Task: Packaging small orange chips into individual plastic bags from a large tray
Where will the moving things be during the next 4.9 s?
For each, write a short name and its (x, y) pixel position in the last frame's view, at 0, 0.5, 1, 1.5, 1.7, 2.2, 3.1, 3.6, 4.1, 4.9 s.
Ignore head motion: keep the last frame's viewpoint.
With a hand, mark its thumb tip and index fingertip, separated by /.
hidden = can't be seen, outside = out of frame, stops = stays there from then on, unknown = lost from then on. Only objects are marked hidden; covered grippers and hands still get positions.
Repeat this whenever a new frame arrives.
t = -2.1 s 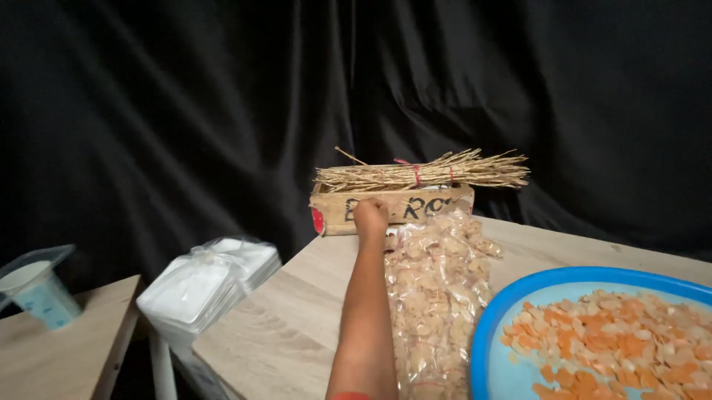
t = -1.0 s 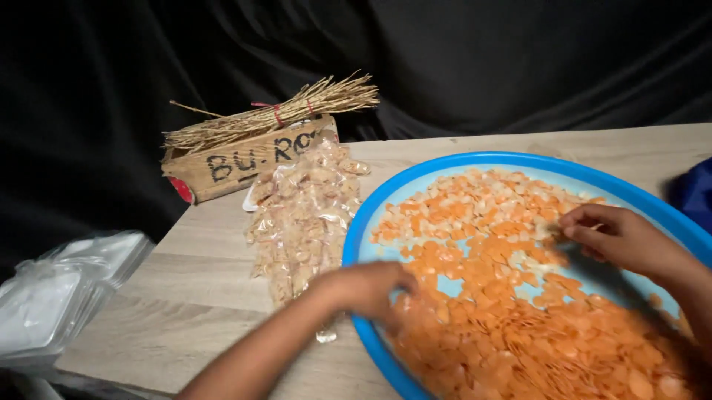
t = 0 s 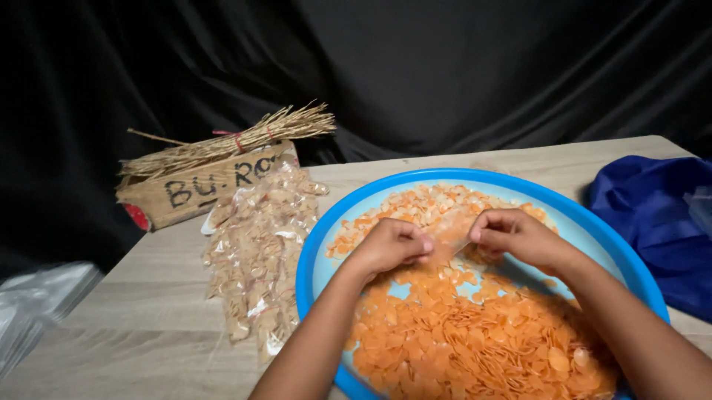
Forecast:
small clear plastic bag: (448, 237) (423, 242) (428, 243) (426, 231) (425, 232) (432, 238) (432, 233) (424, 221) (438, 232) (436, 239)
left hand: (430, 246)/(432, 244) (425, 236)/(421, 245) (428, 235)/(427, 237) (424, 236)/(426, 233) (429, 235)/(422, 231) (429, 241)/(432, 235) (427, 243)/(430, 243) (423, 240)/(422, 239) (432, 246)/(429, 246) (438, 265)/(442, 218)
right hand: (473, 234)/(474, 241) (415, 255)/(420, 245) (434, 248)/(435, 247) (438, 234)/(434, 236) (435, 238)/(430, 235) (437, 233)/(433, 240) (436, 233)/(430, 244) (440, 235)/(435, 239) (439, 237)/(444, 240) (450, 234)/(447, 240)

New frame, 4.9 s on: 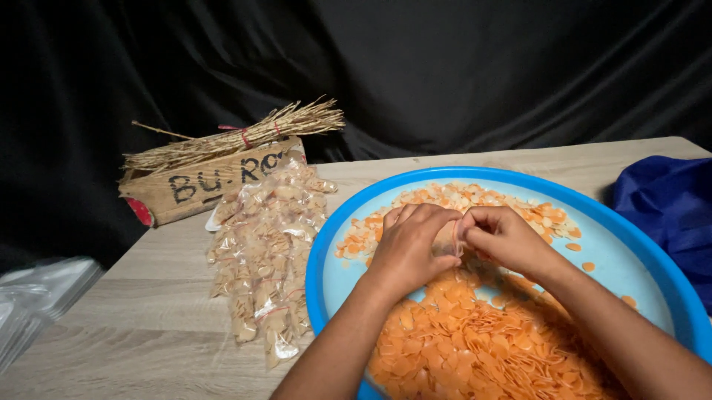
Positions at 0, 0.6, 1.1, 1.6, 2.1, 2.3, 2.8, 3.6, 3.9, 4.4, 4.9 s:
small clear plastic bag: (451, 238) (453, 244) (452, 243) (450, 244) (453, 241) (452, 242) (448, 236) (427, 224) stops
left hand: (453, 265)/(458, 215) (456, 265)/(455, 220) (451, 268)/(453, 213) (444, 264)/(444, 226) (455, 265)/(448, 215) (461, 264)/(445, 216) (456, 255)/(444, 221) (441, 238)/(427, 211) (441, 238)/(428, 212) stops
right hand: (465, 233)/(462, 239) (463, 240)/(454, 244) (463, 231)/(452, 236) (470, 238)/(465, 240) (461, 233)/(457, 237) (459, 234)/(455, 239) (463, 228)/(459, 236) (471, 265)/(472, 261) (474, 255)/(475, 257) (463, 265)/(461, 265) (468, 260)/(469, 263)

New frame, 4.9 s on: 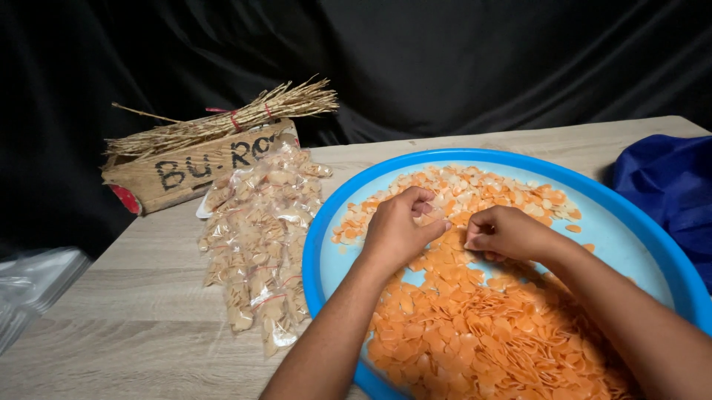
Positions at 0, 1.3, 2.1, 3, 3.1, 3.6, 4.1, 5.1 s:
small clear plastic bag: (431, 213) (446, 226) (444, 228) (409, 194) (404, 191) (405, 189) (440, 224) (432, 219)
pinch of pale orange chips: (471, 239) (457, 219) hidden hidden hidden hidden hidden hidden
left hand: (443, 227)/(431, 201) (457, 252)/(448, 221) (452, 251)/(445, 223) (422, 203)/(407, 186) (416, 197)/(402, 181) (417, 198)/(402, 182) (444, 242)/(441, 214) (442, 232)/(432, 206)
right hand: (469, 244)/(470, 247) (464, 209)/(457, 210) (462, 209)/(446, 199) (449, 259)/(452, 260) (436, 252)/(440, 255) (441, 249)/(446, 249) (461, 213)/(455, 210) (488, 223)/(482, 224)

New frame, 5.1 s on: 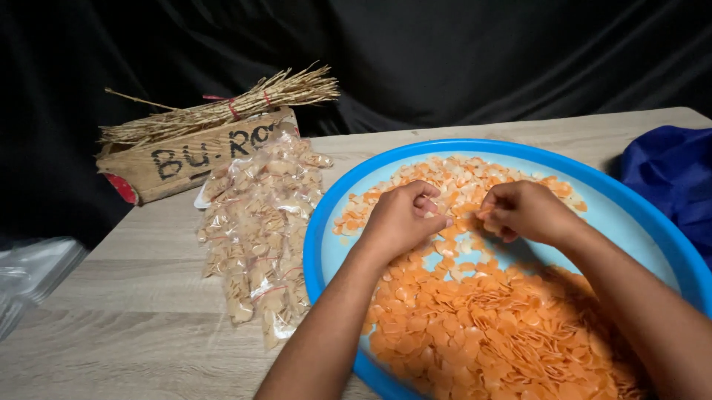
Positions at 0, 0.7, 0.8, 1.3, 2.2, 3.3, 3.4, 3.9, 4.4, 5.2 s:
small clear plastic bag: (435, 210) (434, 210) (434, 210) (434, 212) (432, 212) (435, 216) (436, 214) (451, 216) (449, 224) (452, 223)
left hand: (445, 223)/(435, 198) (443, 225)/(434, 198) (444, 226)/(435, 199) (445, 228)/(436, 202) (446, 229)/(437, 204) (449, 233)/(440, 206) (451, 233)/(442, 206) (458, 245)/(454, 214) (459, 247)/(455, 218) (459, 251)/(456, 221)
right hand: (491, 215)/(485, 216) (505, 226)/(506, 223) (513, 223)/(515, 220) (530, 216)/(531, 215) (503, 226)/(499, 223) (493, 228)/(494, 228) (493, 221)/(493, 223) (464, 203)/(457, 195) (459, 216)/(457, 206) (469, 196)/(460, 194)

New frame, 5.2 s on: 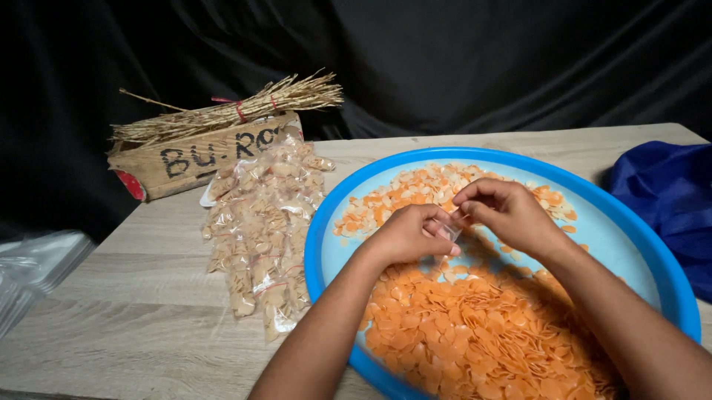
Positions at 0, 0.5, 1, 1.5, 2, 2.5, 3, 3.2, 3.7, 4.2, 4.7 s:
small clear plastic bag: (448, 228) (435, 223) (429, 216) (415, 244) (405, 292) (401, 371) (361, 327) (340, 305) (452, 185) (456, 207) (459, 215)
left hand: (454, 253)/(452, 226) (440, 241)/(439, 214) (434, 231)/(432, 207) (435, 258)/(412, 221) (414, 294)/(391, 256) (417, 384)/(379, 337) unknown
right hand: (466, 202)/(457, 200) (513, 259)/(519, 248) (521, 236)/(521, 237) (481, 236)/(486, 236) (488, 228)/(488, 235) (480, 234)/(485, 238) (484, 228)/(484, 230) (480, 226)/(477, 230) (466, 233)/(469, 235) (474, 198)/(467, 200) (471, 202)/(463, 197)

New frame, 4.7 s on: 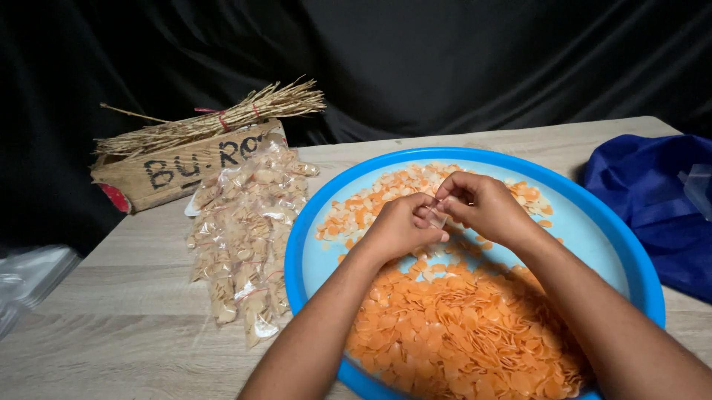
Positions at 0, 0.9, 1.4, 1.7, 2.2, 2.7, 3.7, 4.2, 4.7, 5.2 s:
small clear plastic bag: (435, 217) (420, 209) (419, 210) (423, 211) (419, 211) (420, 211) (418, 212) (418, 213) (419, 212) (425, 218)
left hand: (445, 243)/(443, 211) (430, 223)/(420, 194) (433, 226)/(423, 197) (433, 228)/(423, 199) (430, 225)/(420, 199) (431, 227)/(422, 200) (428, 229)/(423, 202) (430, 229)/(423, 202) (429, 228)/(420, 202) (431, 241)/(432, 213)
right hand: (447, 203)/(439, 199) (447, 244)/(455, 241) (450, 239)/(458, 238) (448, 242)/(456, 241) (443, 251)/(445, 246) (445, 258)/(446, 247) (436, 268)/(439, 258) (435, 267)/(437, 257) (447, 244)/(446, 236) (437, 212)/(440, 203)

